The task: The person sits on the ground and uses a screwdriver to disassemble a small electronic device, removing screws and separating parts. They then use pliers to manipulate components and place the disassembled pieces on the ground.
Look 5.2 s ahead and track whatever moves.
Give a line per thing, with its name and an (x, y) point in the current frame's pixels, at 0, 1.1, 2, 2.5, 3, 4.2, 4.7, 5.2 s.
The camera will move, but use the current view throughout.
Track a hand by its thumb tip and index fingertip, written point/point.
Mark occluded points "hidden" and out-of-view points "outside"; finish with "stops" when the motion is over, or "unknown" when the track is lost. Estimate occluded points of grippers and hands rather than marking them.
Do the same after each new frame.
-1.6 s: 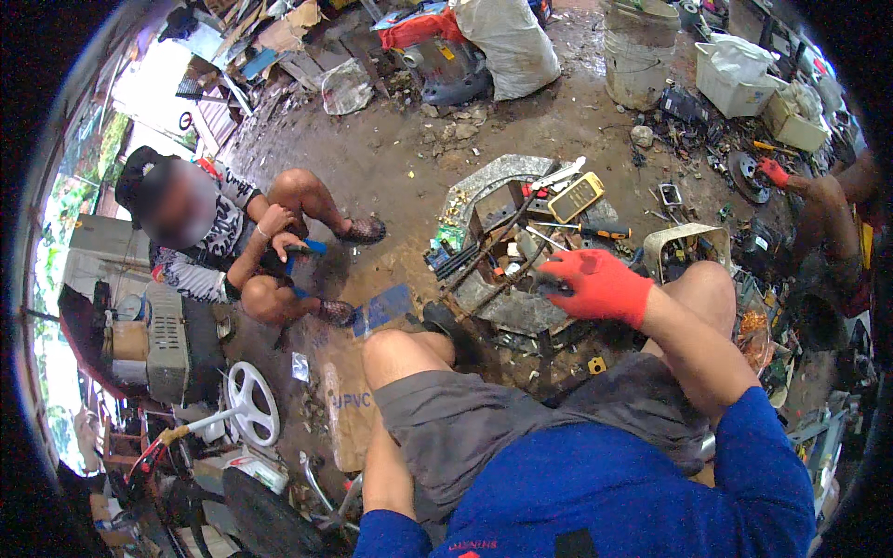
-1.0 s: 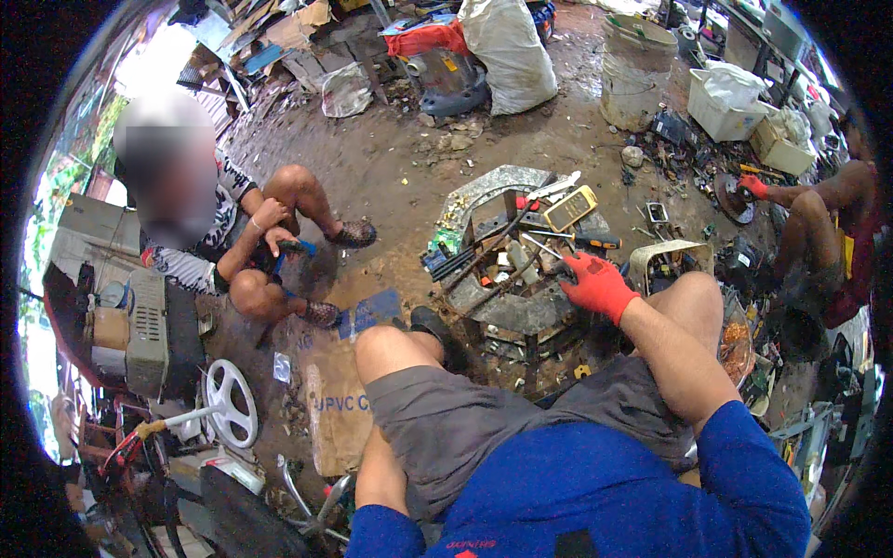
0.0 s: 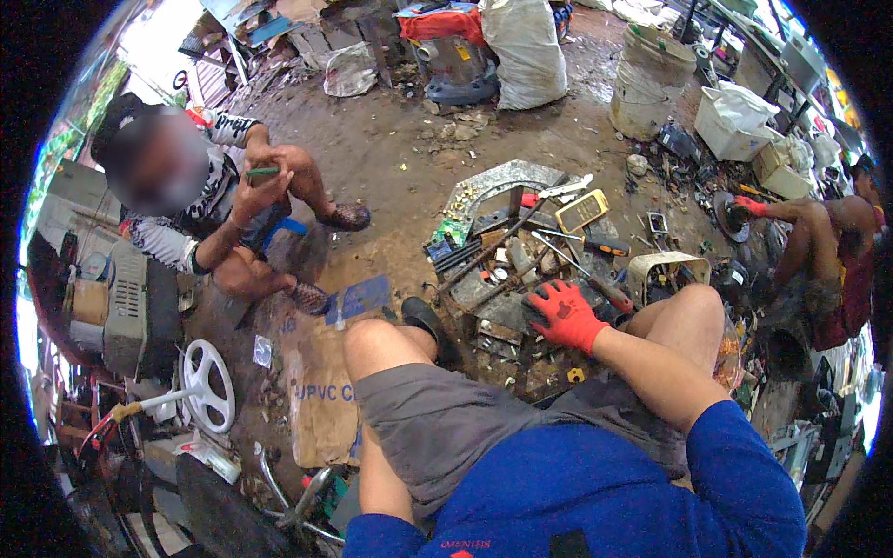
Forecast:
left hand: (369, 366)/(371, 361) (299, 338)/(303, 335) (424, 269)/(414, 278) (409, 282)/(398, 271) (422, 265)/(405, 257) (324, 249)/(346, 240) (329, 224)/(336, 220) (319, 235)/(322, 233)
right hand: (535, 323)/(532, 297) (543, 322)/(536, 291) (592, 256)/(598, 244) (664, 218)/(667, 211) (602, 247)/(609, 227) (602, 252)/(611, 234) (609, 256)/(617, 239) (593, 257)/(601, 241)

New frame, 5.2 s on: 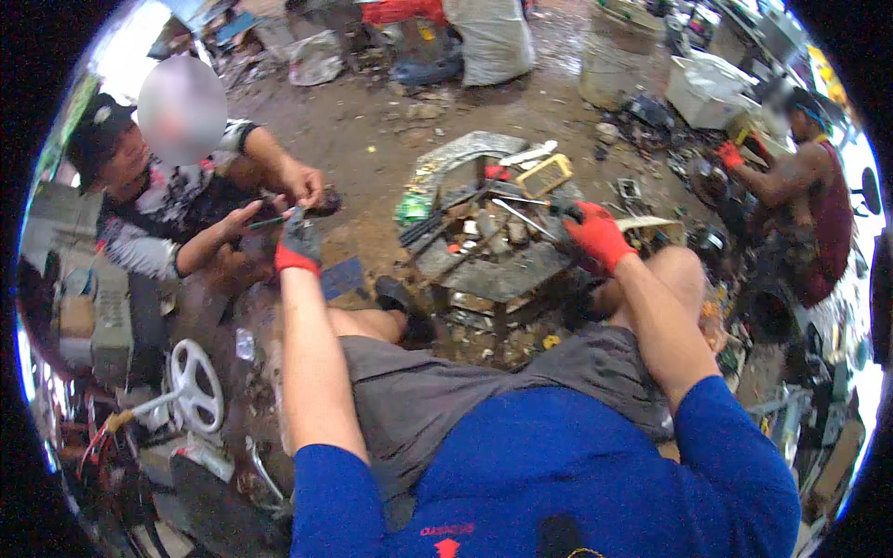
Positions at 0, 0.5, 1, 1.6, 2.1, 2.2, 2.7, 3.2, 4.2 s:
small blue circuit board with connectors: (297, 215) (307, 212) (307, 224) (320, 216) (347, 195) (366, 175) (406, 150) (391, 173) (396, 256)
left hand: (294, 215)/(296, 212) (308, 216)/(306, 206) (306, 224)/(302, 213) (306, 230)/(295, 198) (330, 224)/(322, 198) (344, 216)/(334, 187) (360, 207)/(354, 178) (382, 212)/(388, 196) (384, 248)/(406, 234)
right hand: (565, 221)/(574, 205) (579, 218)/(590, 198) (572, 212)/(583, 195) (594, 212)/(591, 197) (532, 319)/(535, 318) (534, 316)/(535, 310) (516, 298)/(516, 284) (521, 288)/(519, 272) (564, 279)/(535, 273)

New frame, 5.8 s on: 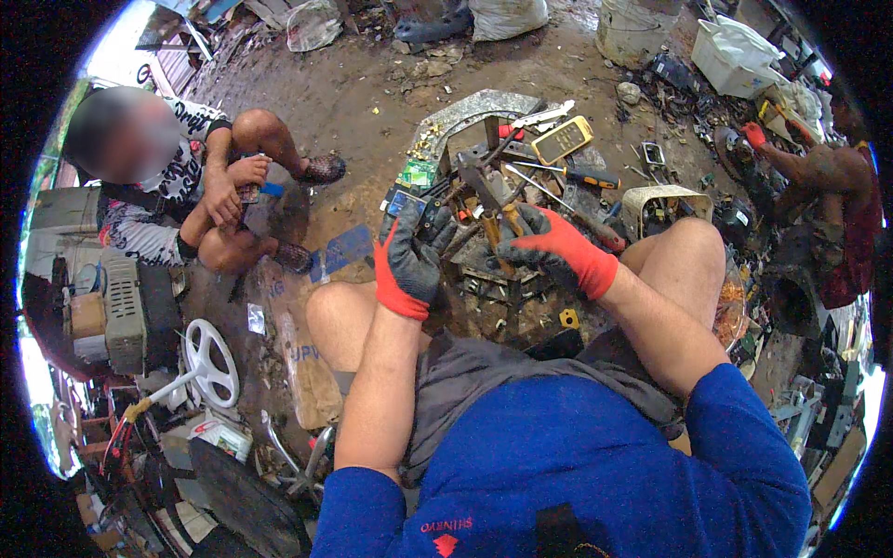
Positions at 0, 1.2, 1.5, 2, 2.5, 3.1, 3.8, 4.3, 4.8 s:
small blue circuit board with connectors: (406, 206) (472, 230) (466, 223) (426, 233) (394, 239) (398, 238) (404, 236) stops
yellow-handled pliers: (495, 209) (505, 186) (511, 182) (499, 209) (478, 255) stops
left hand: (407, 209)/(418, 193) (459, 242)/(468, 206) (461, 238)/(464, 198) (401, 206)/(418, 185) (364, 212)/(384, 192) (368, 211)/(394, 195) (376, 207)/(401, 193) (378, 208)/(402, 193) (384, 206)/(406, 193)
right hand: (508, 244)/(498, 220) (503, 223)/(496, 214) (506, 223)/(500, 212) (504, 245)/(493, 219) (496, 290)/(484, 248) (496, 291)/(487, 251) (494, 291)/(491, 251) (491, 286)/(497, 247) (488, 284)/(492, 243)

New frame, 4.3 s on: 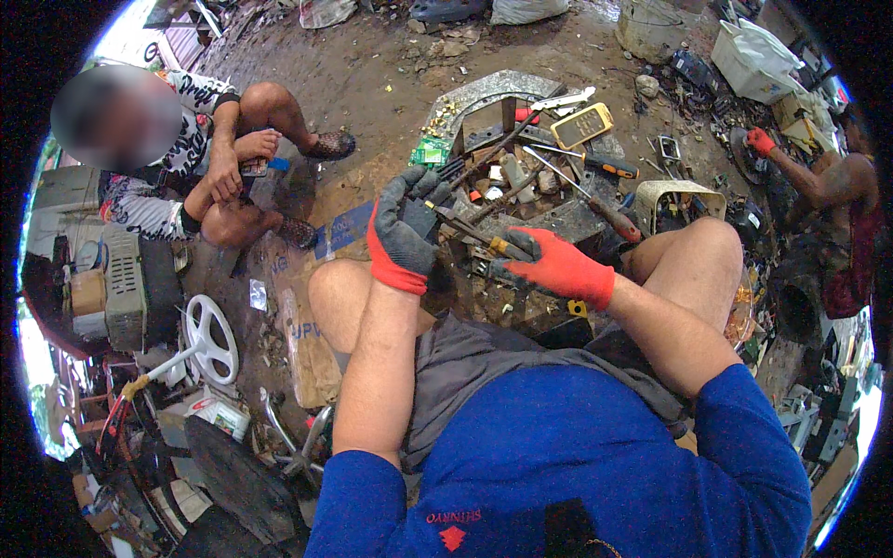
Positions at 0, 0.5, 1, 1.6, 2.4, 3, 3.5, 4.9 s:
small blue circuit board with connectors: (419, 215) (422, 212) (429, 220) (429, 225) (422, 222) (415, 231) (393, 208) (408, 133)
yellow-handled pliers: (494, 244) (495, 242) (499, 251) (494, 252) (506, 252) (506, 259) (516, 257) (516, 234)
left hand: (392, 183)/(417, 169) (398, 180)/(422, 169) (408, 186)/(424, 189) (411, 191)/(416, 202) (399, 191)/(420, 186) (392, 203)/(416, 187) (371, 187)/(396, 168) (386, 105)/(410, 102)
right hand: (505, 269)/(512, 230) (503, 266)/(507, 225) (501, 273)/(503, 244) (504, 269)/(508, 243) (515, 277)/(507, 244) (525, 290)/(519, 241) (527, 283)/(522, 242) (525, 260)/(514, 233)

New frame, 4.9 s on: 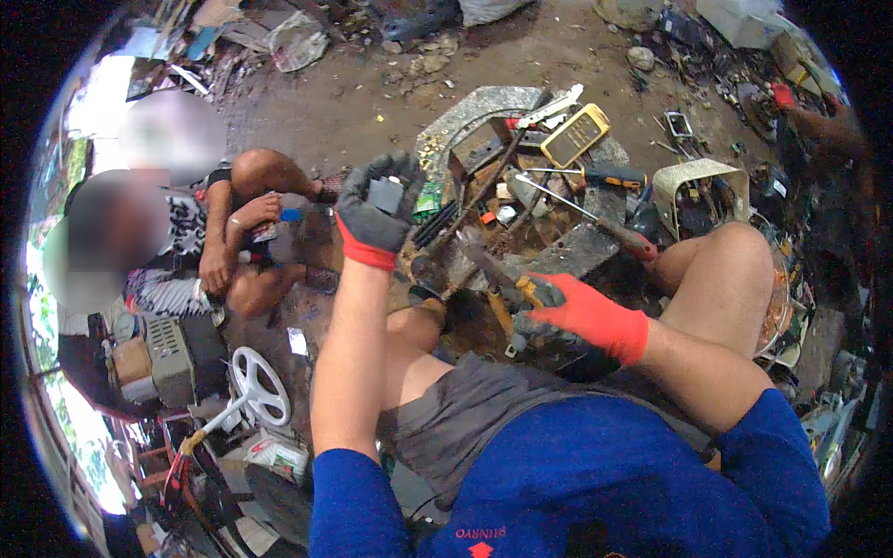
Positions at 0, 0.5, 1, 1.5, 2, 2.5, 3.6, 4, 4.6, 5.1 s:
small blue circuit board with connectors: (385, 195) (382, 300) (423, 291) (411, 279) (420, 281) (424, 280) (438, 285) (441, 286) (432, 274) (418, 285)
yellow-handled pliers: (513, 289) (502, 325) (494, 262) (499, 289) (501, 288) (499, 292) (507, 284) (507, 288) (508, 275) (499, 298)
left hand: (356, 172)/(378, 163) (329, 291)/(374, 258) (371, 265)/(415, 232) (362, 252)/(408, 232) (377, 248)/(424, 237) (384, 246)/(424, 238) (403, 252)/(428, 254) (406, 250)/(429, 258) (409, 237)/(426, 239) (394, 250)/(416, 234)
right hand: (525, 319)/(513, 284) (514, 351)/(496, 325) (508, 293)/(503, 246) (516, 320)/(492, 269) (518, 318)/(498, 273) (517, 319)/(500, 272) (516, 310)/(517, 262) (517, 305)/(515, 267) (513, 298)/(506, 277) (532, 343)/(506, 335)

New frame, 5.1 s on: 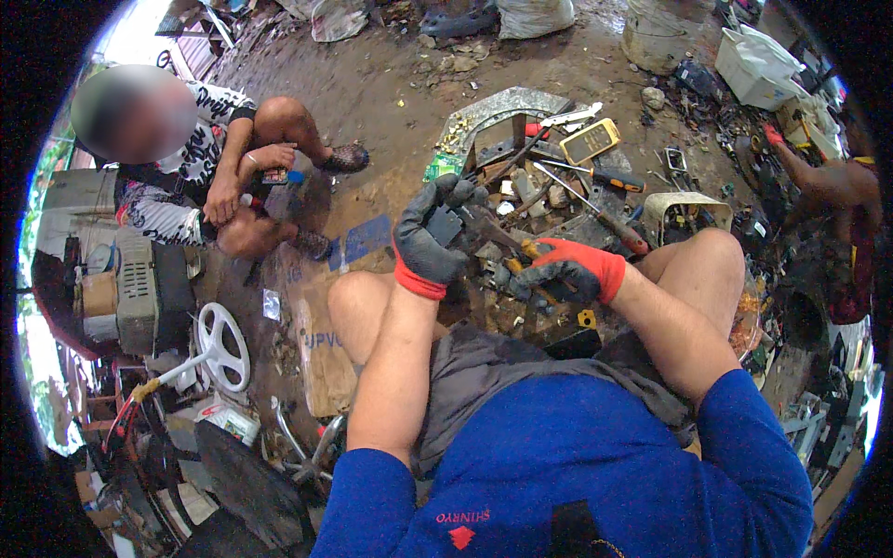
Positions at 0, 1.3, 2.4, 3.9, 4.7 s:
small blue circuit board with connectors: (444, 226) (464, 233) (460, 235) hidden (396, 190)
yellow-handled pliers: (516, 251) (530, 259) (522, 262) (503, 305) (518, 265)
left hand: (431, 189)/(454, 179) (462, 211)/(469, 199) (462, 207)/(470, 196) (440, 133)/(432, 125) (357, 155)/(395, 144)
right hand: (540, 297)/(517, 287) (544, 285)/(521, 279) (545, 297)/(524, 289) (515, 331)/(490, 299) (523, 286)/(512, 266)

